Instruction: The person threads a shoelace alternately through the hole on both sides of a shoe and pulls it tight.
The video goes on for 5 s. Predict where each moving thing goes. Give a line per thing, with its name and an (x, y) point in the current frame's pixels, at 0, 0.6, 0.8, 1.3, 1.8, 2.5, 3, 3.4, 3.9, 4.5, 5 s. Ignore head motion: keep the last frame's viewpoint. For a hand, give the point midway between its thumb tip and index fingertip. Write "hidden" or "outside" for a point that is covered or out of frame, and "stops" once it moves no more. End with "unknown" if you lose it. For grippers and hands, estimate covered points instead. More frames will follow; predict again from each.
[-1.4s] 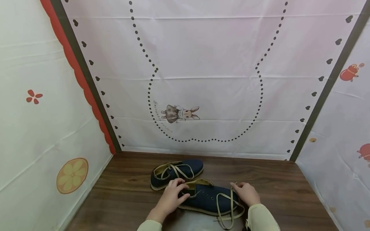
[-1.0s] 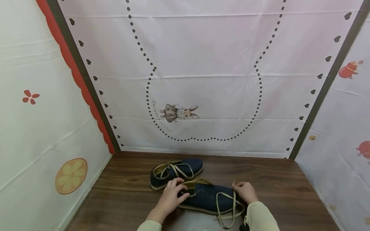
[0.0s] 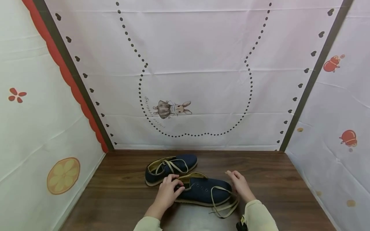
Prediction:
beige shoelace: (223, 201) (221, 202) (221, 203) (217, 206) (216, 210) (213, 210) (212, 210) (212, 208) (213, 206) stops
left hand: (177, 186) (183, 181) (189, 179) (191, 182) (192, 185) (192, 186) stops
right hand: (221, 175) (213, 176) (212, 176) (207, 186) (203, 193) (200, 192) (198, 189) (197, 189) (199, 186) stops

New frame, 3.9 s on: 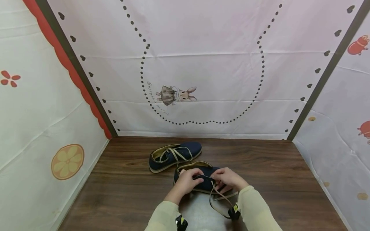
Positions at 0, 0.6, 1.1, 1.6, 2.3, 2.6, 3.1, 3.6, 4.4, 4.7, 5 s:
beige shoelace: (217, 196) (218, 196) (218, 195) (216, 192) (211, 188) (210, 188) (212, 185) (211, 187) (199, 194) stops
left hand: (196, 177) (196, 177) (196, 177) (196, 177) (196, 174) (199, 178) (208, 200) (193, 194) (182, 168) (195, 174) (195, 175)
right hand: (203, 176) (203, 176) (204, 174) (208, 168) (217, 161) (213, 164) (213, 166) (214, 164) (208, 167) (206, 174) (205, 175)

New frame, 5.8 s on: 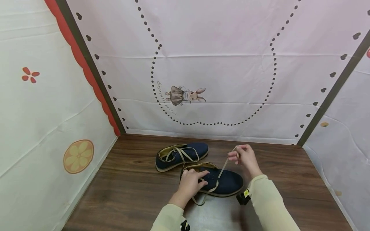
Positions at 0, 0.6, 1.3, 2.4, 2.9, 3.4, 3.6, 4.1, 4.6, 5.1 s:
beige shoelace: (218, 181) (222, 172) (219, 175) (216, 186) (216, 186) (219, 178) (220, 175) (218, 180) (215, 186) (213, 187)
left hand: (201, 175) (201, 176) (201, 188) (189, 204) (187, 174) (195, 178) (195, 178) (194, 178) (201, 169) (205, 172)
right hand: (229, 146) (239, 134) (221, 160) (219, 162) (226, 145) (228, 137) (234, 131) (218, 147) (203, 166) (201, 165)

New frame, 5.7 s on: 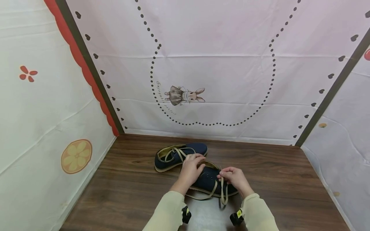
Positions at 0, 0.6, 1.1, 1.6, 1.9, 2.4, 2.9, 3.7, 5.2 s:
beige shoelace: (221, 189) (219, 187) (218, 186) (219, 187) (220, 187) (219, 187) (218, 186) (217, 178) (215, 169)
right hand: (212, 170) (209, 172) (207, 170) (208, 166) (208, 168) (207, 168) (208, 165) (220, 137) (231, 114)

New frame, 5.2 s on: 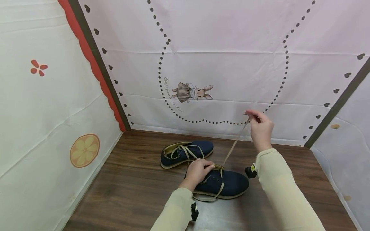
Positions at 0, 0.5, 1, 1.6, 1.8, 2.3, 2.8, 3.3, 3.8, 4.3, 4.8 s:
beige shoelace: (223, 169) (222, 169) (222, 177) (222, 182) (222, 182) (221, 181) (221, 182) (219, 183) stops
left hand: (206, 164) (206, 164) (206, 164) (205, 168) (206, 174) (205, 175) stops
right hand: (240, 112) (237, 119) (219, 150) (216, 174) (216, 178) (215, 179) (215, 180) (212, 182) (211, 183) (210, 179) (211, 176)

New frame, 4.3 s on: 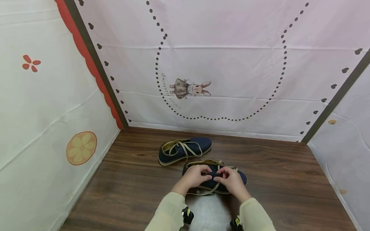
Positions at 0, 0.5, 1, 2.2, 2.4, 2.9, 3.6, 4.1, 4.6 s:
beige shoelace: (218, 182) (219, 182) (219, 182) (217, 177) (218, 176) (217, 173) (214, 172) (216, 176) (209, 171)
left hand: (204, 174) (204, 175) (204, 175) (204, 174) (204, 174) (204, 174) (204, 173) (202, 162) (176, 159)
right hand: (208, 175) (209, 173) (209, 172) (202, 150) (200, 147) (195, 139) (191, 135) (182, 144) (193, 151)

